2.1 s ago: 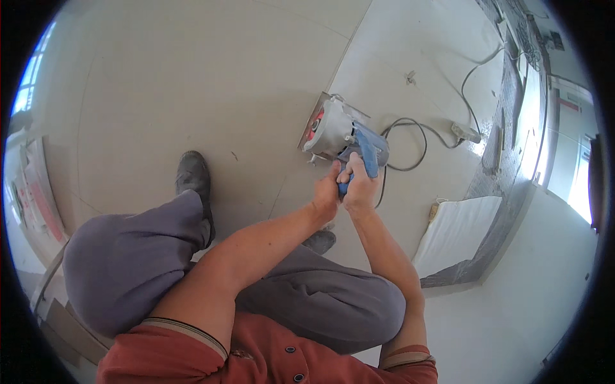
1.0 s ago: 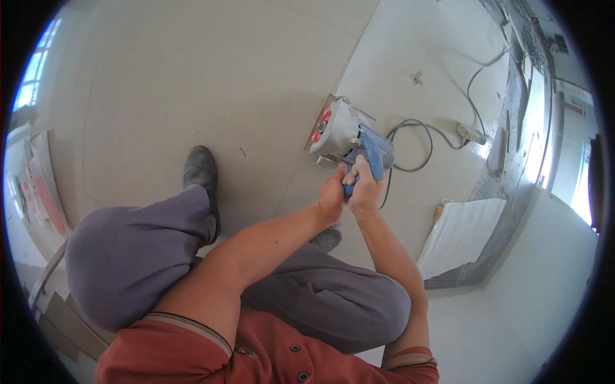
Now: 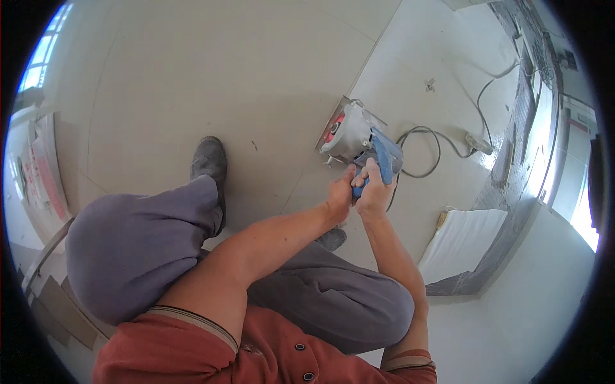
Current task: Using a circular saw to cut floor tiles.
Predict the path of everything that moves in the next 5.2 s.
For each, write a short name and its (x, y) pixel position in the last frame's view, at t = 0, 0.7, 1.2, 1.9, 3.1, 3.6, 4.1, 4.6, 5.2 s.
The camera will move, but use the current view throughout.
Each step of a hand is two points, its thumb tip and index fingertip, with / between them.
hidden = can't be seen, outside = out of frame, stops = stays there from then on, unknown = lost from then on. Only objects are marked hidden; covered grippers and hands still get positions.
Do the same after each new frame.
blue and grey circular saw: (361, 139) (360, 139) (360, 139) (363, 142) (363, 141) (373, 130) (361, 129) (365, 129) (366, 129)
left hand: (350, 166)/(359, 178) (349, 167)/(357, 179) (349, 166)/(358, 179) (349, 169)/(357, 180) (349, 168)/(356, 181) (365, 166)/(374, 179) (350, 162)/(357, 170) (351, 158)/(360, 168) (352, 156)/(360, 170)

